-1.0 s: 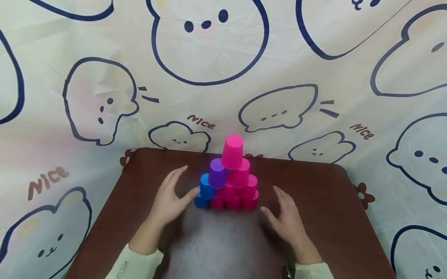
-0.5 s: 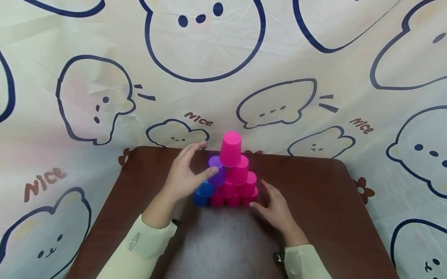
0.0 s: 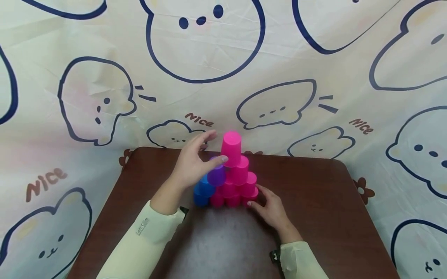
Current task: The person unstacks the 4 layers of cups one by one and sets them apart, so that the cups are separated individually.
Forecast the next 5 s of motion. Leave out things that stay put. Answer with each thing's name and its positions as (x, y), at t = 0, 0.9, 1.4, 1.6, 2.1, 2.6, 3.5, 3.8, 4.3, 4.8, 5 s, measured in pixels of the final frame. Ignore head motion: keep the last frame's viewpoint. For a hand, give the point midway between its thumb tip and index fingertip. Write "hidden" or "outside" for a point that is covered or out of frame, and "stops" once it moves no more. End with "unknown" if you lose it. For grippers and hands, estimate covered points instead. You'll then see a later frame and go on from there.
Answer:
pink plastic cup: (231, 148) (231, 148) (221, 146) (215, 145) (201, 141) (187, 141) (161, 149) (157, 153) (153, 163) (149, 170) (148, 170)
left hand: (218, 145) (226, 146) (218, 143) (212, 141) (196, 137) (182, 138) (155, 146) (151, 151) (146, 162) (142, 169) (141, 170)

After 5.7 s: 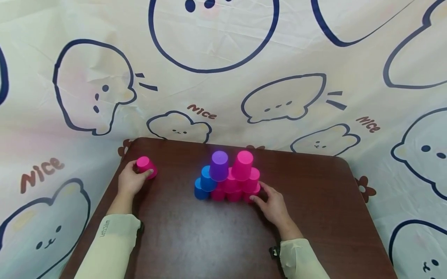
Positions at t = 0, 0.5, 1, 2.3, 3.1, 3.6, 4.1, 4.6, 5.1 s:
purple plastic cup: (219, 166) (219, 166) (219, 166) (219, 166) (218, 164) (216, 163) (207, 162) (195, 160) (184, 164)
left hand: (139, 166) (138, 160) (153, 143) (216, 160) (215, 161) (213, 160) (203, 158) (189, 156) (178, 160)

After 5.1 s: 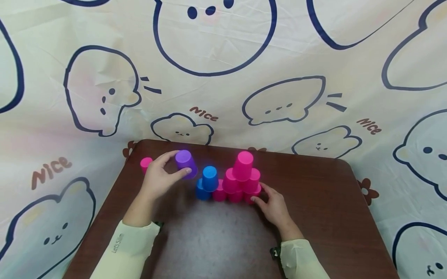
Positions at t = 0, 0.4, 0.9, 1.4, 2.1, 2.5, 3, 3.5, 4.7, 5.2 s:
purple plastic cup: (186, 164) (182, 166) (176, 173) (168, 178) (156, 181) (152, 182) (149, 182) stops
left hand: (180, 160) (176, 162) (170, 169) (162, 175) (148, 178) (144, 177) (141, 178) (139, 179) (137, 174) (142, 169)

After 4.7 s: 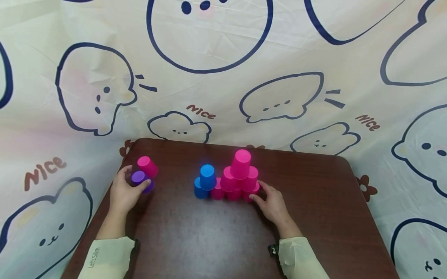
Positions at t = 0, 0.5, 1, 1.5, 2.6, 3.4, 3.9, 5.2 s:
left hand: (134, 174) (139, 168) (154, 164) (169, 163) (205, 164) (222, 164) (228, 162) (237, 162)

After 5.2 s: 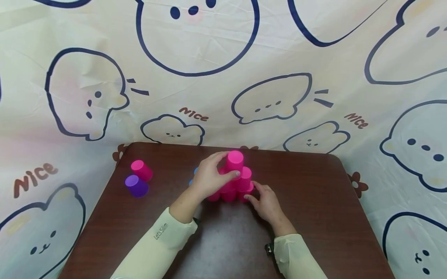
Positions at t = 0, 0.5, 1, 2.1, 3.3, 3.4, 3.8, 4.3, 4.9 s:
pink plastic cup: (234, 164) (231, 163) (214, 163) (176, 178) (158, 191) (157, 192) (149, 195) (143, 195) (136, 199)
left hand: (230, 163) (228, 162) (209, 160) (170, 174) (152, 188) (150, 190) (143, 192) (135, 193) (128, 197)

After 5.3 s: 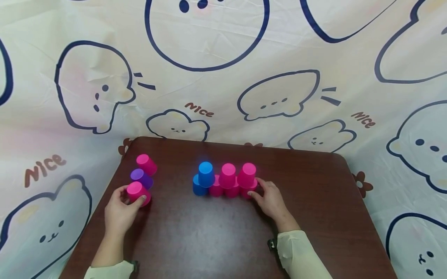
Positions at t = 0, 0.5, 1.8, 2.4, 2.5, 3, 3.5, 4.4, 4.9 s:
left hand: (130, 192) (128, 192) (125, 186) (143, 178) (150, 177) (179, 175) (191, 173) (199, 170) (201, 170)

